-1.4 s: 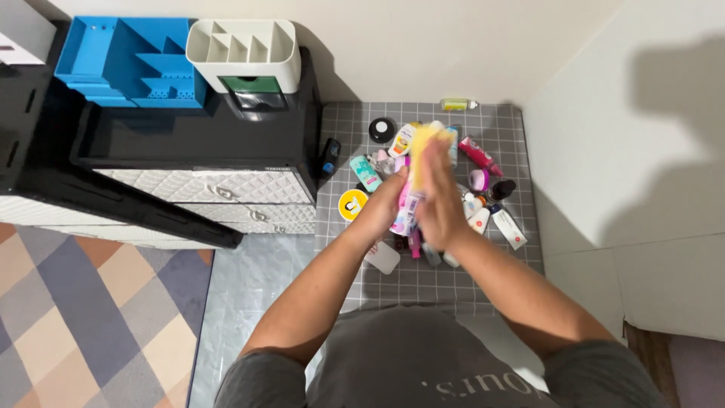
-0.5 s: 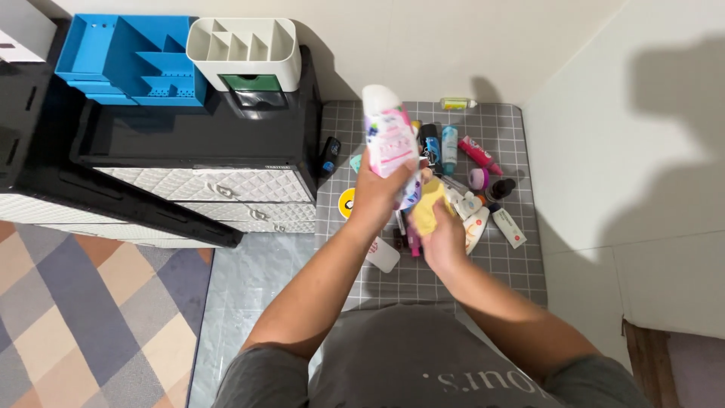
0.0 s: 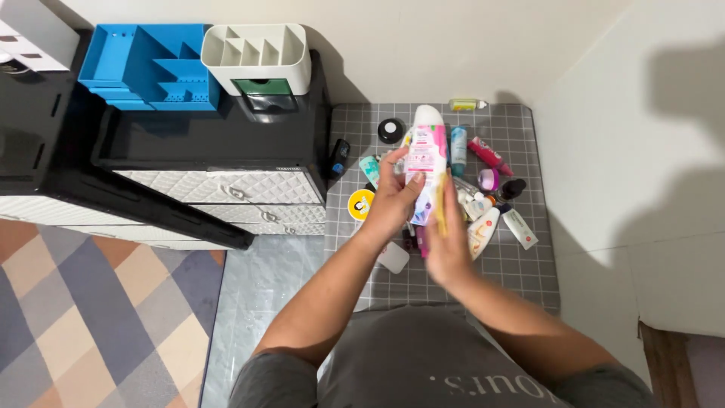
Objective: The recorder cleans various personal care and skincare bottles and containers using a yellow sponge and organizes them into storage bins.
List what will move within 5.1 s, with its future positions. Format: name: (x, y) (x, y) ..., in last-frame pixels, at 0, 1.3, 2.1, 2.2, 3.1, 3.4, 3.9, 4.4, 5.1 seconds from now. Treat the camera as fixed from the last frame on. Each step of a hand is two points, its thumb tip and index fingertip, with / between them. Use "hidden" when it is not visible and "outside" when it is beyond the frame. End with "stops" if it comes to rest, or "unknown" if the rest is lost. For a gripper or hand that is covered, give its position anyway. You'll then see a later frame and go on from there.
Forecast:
pink floral lotion bottle: (426, 162) (404, 174) (391, 199) (392, 202) (368, 182) (291, 149) (187, 25) (168, 10) (183, 33)
yellow sponge cloth: (441, 206) (399, 235) (431, 216) (428, 215) (421, 215) stops
left hand: (421, 176)/(409, 152) (395, 164)/(427, 173) (397, 208)/(391, 199) (397, 212)/(390, 203) (346, 209)/(346, 193) (279, 177)/(280, 161) (197, 108)/(205, 110) (192, 118)/(189, 112) (194, 124)/(193, 120)
right hand: (441, 205)/(450, 182) (404, 243)/(391, 227) (438, 210)/(438, 202) (444, 211)/(446, 200) (395, 168)/(392, 152) (298, 133)/(296, 113) (199, 14)/outside outside (171, 19)/(182, 8)

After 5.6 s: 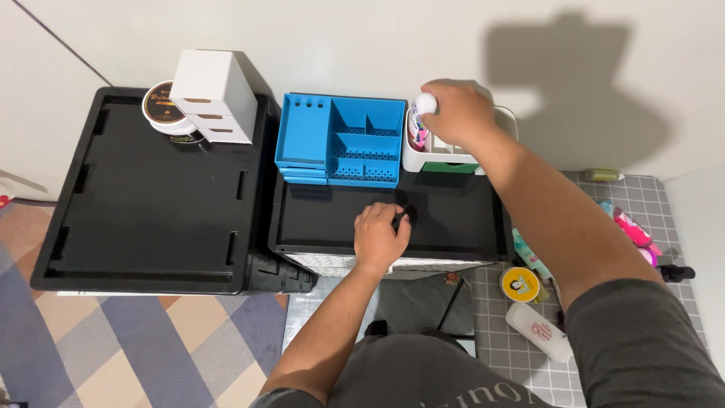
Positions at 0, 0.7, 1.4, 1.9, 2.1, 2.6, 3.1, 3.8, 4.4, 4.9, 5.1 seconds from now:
yellow sponge cloth: (605, 312) (605, 312) (605, 312) (605, 312) (605, 312) (605, 312) (594, 310) (629, 309) (630, 316) (643, 318) (677, 325)
white milk cleanser bottle: (672, 334) (672, 334) (672, 334) (672, 334) (672, 334) (672, 334) (672, 334) (672, 334) (672, 334) (673, 350) outside
left hand: (405, 218)/(401, 212) (407, 219)/(402, 214) (407, 216)/(402, 211) (440, 211)/(434, 196) (500, 217)/(500, 199) (557, 301)/(551, 286) (567, 343)/(559, 330) (631, 336)/(621, 323) (593, 331)/(583, 323) (637, 342)/(620, 330) (683, 367)/(644, 333)
right hand: (422, 117)/(422, 90) (425, 118)/(427, 86) (430, 124)/(440, 83) (522, 194)/(533, 165) (575, 228)/(586, 201) (639, 304)/(637, 292) (606, 310)/(607, 306) (643, 313)/(632, 308) (624, 319)/(635, 318) (641, 324)/(639, 318) (678, 332)/(669, 318)

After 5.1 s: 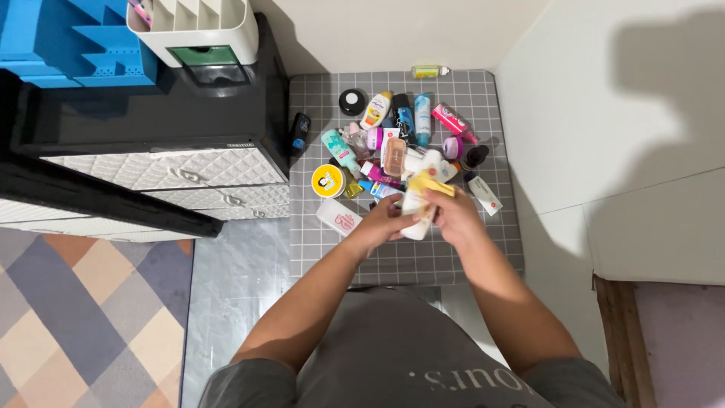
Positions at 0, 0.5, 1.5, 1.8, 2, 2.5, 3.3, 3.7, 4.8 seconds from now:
yellow sponge cloth: (431, 186) (465, 143) (385, 158) (376, 180) (415, 162) (424, 150) (396, 136) (384, 183) (404, 131)
white milk cleanser bottle: (419, 206) (383, 196) (371, 211) (366, 220) (378, 207) (393, 180) (383, 195) (348, 147) (376, 174)
left hand: (416, 216)/(405, 198) (391, 219)/(389, 194) (388, 236)/(394, 191) (391, 237)/(396, 200) (388, 232)/(391, 189) (400, 217)/(385, 184) (349, 158)/(396, 155) (374, 159)/(362, 137) (369, 179)/(381, 167)
right hand: (429, 192)/(432, 183) (460, 141)/(479, 140) (388, 249)/(378, 183) (378, 221)/(372, 176) (393, 167)/(403, 153) (437, 156)/(417, 143) (390, 205)/(390, 139) (371, 214)/(369, 196) (411, 168)/(422, 123)

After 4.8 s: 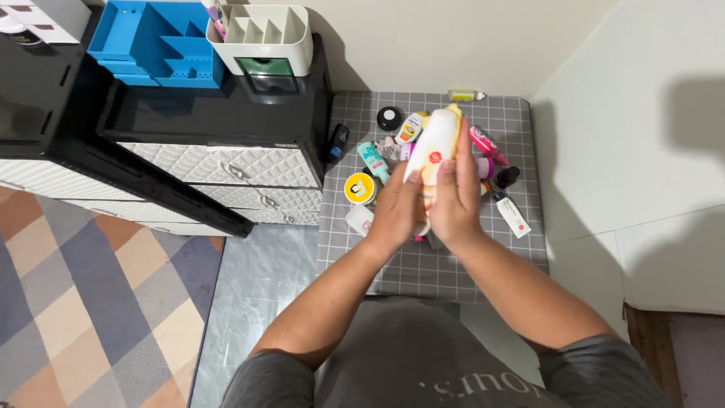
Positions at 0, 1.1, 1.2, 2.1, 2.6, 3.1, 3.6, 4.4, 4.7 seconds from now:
yellow sponge cloth: (455, 127) (407, 193) (421, 151) (406, 200) (447, 191) (420, 152) (441, 120) (428, 181) (433, 132)
white milk cleanser bottle: (432, 159) (419, 154) (420, 190) (392, 145) (380, 136) (415, 165) (424, 168) (405, 156) (434, 179)
left hand: (415, 174)/(426, 164) (382, 148)/(415, 146) (385, 155)/(422, 152) (401, 157)/(408, 143) (398, 145)/(362, 123) (398, 160)/(409, 144) (424, 172)/(424, 151) (404, 165)/(390, 141) (432, 188)/(427, 160)
right hand: (458, 162)/(470, 123) (407, 268)/(396, 203) (412, 227)/(415, 160) (412, 225)/(402, 202) (468, 190)/(451, 172) (422, 207)/(422, 145) (447, 151)/(449, 118) (433, 199)/(430, 172) (442, 154)/(454, 120)

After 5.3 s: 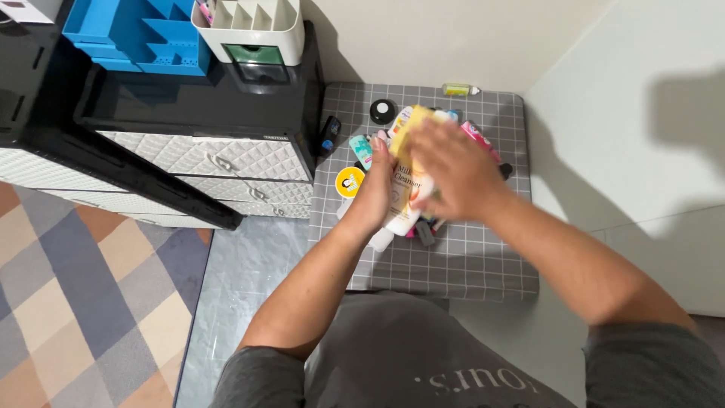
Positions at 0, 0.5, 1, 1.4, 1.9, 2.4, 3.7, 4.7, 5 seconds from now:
yellow sponge cloth: (410, 134) (407, 181) (420, 206) (456, 155) (414, 189) (394, 209) stops
white milk cleanser bottle: (408, 185) (407, 142) (413, 153) (428, 171) (371, 154) (368, 170) (209, 58) outside outside
left hand: (375, 138)/(425, 139) (401, 144)/(411, 149) (420, 176)/(403, 135) (425, 186)/(417, 151) (379, 172)/(361, 153) (374, 184)/(359, 161) (238, 127)/(223, 97) (222, 83)/(220, 72) (222, 82)/(220, 73)
right hand: (408, 208)/(414, 149) (393, 218)/(389, 210) (434, 189)/(413, 180) (467, 164)/(451, 140) (439, 175)/(413, 168) (404, 202)/(410, 191) (262, 50)/(270, 38) outside outside

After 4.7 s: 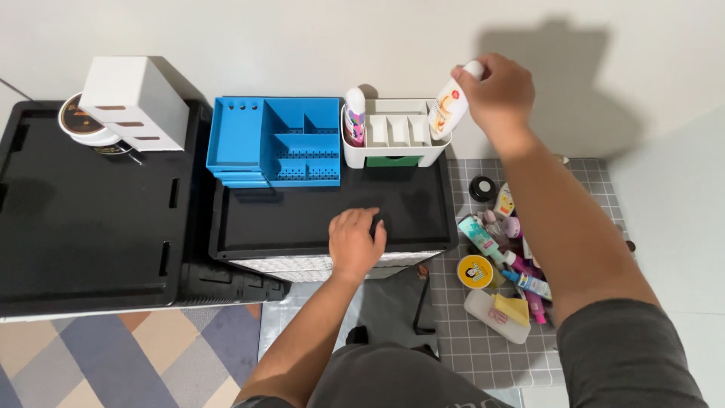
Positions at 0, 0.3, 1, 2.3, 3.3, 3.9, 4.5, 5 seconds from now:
yellow sponge cloth: (512, 308) (512, 308) (512, 308) (512, 308) (501, 305) (529, 325) (557, 319) (587, 310)
white milk cleanser bottle: (453, 103) (440, 107) (438, 106) (448, 116) hidden hidden hidden hidden
left hand: (379, 223)/(376, 211) (379, 223)/(376, 213) (379, 223)/(375, 216) (418, 249)/(413, 233) (508, 356)/(493, 338) (551, 339)/(547, 333) (534, 332)/(526, 317) (504, 325)/(495, 313)
right hand: (456, 71)/(473, 73) (436, 82)/(455, 84) (436, 101)/(448, 79) (512, 253)/(521, 238) (528, 323)/(527, 317) (564, 345)/(557, 336) (583, 335)/(572, 322) (612, 319)/(607, 307)

